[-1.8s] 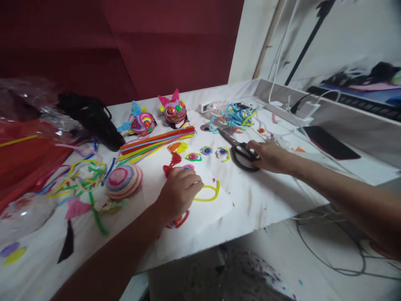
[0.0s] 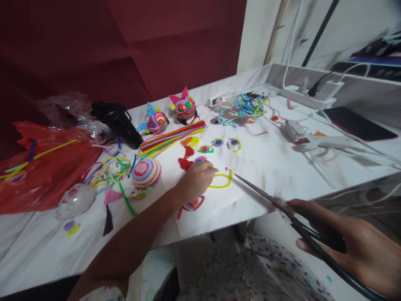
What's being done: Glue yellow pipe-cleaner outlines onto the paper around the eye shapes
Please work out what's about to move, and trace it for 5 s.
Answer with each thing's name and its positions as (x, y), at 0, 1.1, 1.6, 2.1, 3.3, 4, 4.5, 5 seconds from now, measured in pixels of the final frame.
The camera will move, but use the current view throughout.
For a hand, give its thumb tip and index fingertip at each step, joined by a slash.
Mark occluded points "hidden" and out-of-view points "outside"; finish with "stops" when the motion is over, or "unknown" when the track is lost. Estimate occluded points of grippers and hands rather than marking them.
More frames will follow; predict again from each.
large black-handled scissors: (289, 212) hidden hidden (287, 205) (285, 203) (286, 203) (286, 203) (290, 204)
left hand: (214, 174)/(219, 175) (195, 159)/(206, 158) (186, 156)/(199, 154) (208, 175)/(218, 174) (224, 190)/(230, 185) stops

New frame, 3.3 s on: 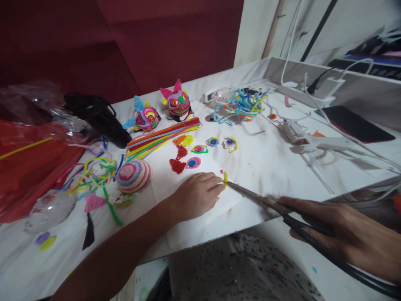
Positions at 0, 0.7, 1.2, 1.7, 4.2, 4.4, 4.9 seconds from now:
large black-handled scissors: (283, 212) (285, 211) (285, 211) (289, 212) hidden (263, 162) (268, 161)
yellow pipe-cleaner loop: (222, 183) (221, 183) (222, 182) (222, 182) (213, 188) stops
left hand: (218, 197)/(225, 191) (218, 196)/(225, 190) (218, 195)/(226, 190) (219, 196)/(226, 190) (199, 193)/(206, 185) (200, 195)/(207, 189) (201, 195)/(207, 187)
right hand: (292, 225)/(272, 201) (293, 223)/(271, 200) (294, 221)/(274, 201) (292, 224)/(279, 210) unknown

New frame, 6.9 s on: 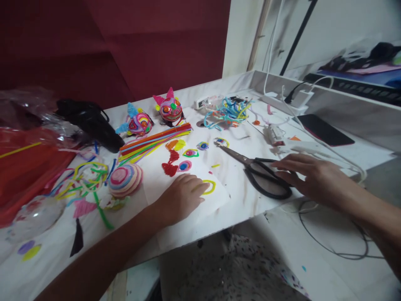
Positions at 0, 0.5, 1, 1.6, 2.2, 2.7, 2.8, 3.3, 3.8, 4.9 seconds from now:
left hand: (203, 199)/(210, 189) (207, 196)/(212, 187) (207, 194)/(211, 186) (207, 195)/(210, 186) (205, 199)/(205, 195) (205, 208)/(211, 195) (205, 209)/(212, 194) (208, 211)/(212, 196) (207, 209)/(211, 194) (208, 205)/(211, 193)
right hand: (278, 169)/(270, 167) (251, 201)/(238, 199) (226, 200)/(219, 196) (226, 194)/(215, 185) (224, 191)/(217, 190) (224, 190)/(218, 190) (223, 190)/(217, 189) (222, 191)/(216, 188) (239, 177)/(238, 181) (301, 142)/(291, 140)

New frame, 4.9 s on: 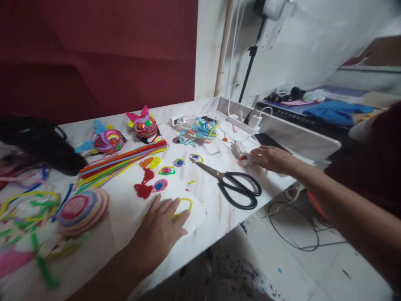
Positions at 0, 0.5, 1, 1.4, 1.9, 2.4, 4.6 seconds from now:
white hot glue gun: (247, 156) (259, 148) (247, 165) (229, 189) (221, 188) (215, 188) (221, 212)

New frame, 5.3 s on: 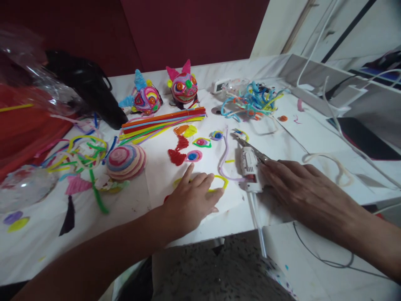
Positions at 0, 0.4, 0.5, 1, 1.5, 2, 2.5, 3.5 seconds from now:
right hand: (276, 184)/(259, 173) (238, 188)/(225, 184) (237, 186)/(227, 183) (235, 187)/(228, 185) (238, 189)/(231, 186) (239, 192)/(229, 186) (241, 190)/(232, 189) (266, 180)/(251, 171)

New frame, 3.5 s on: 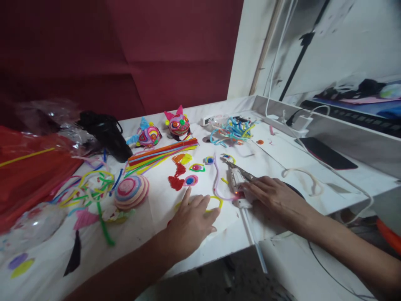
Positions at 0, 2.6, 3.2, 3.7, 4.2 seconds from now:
white hot glue gun: (239, 189) (270, 189) (267, 187) stops
yellow pipe-cleaner loop: (214, 204) (221, 201) stops
left hand: (216, 230)/(219, 212) (219, 211)/(225, 201) (218, 212)/(225, 203) (219, 211)/(225, 204) (215, 211)/(224, 204)
right hand: (255, 196)/(241, 190) (270, 196)/(263, 196) (270, 193)/(261, 189) (270, 193)/(263, 187) (269, 192)/(263, 186)

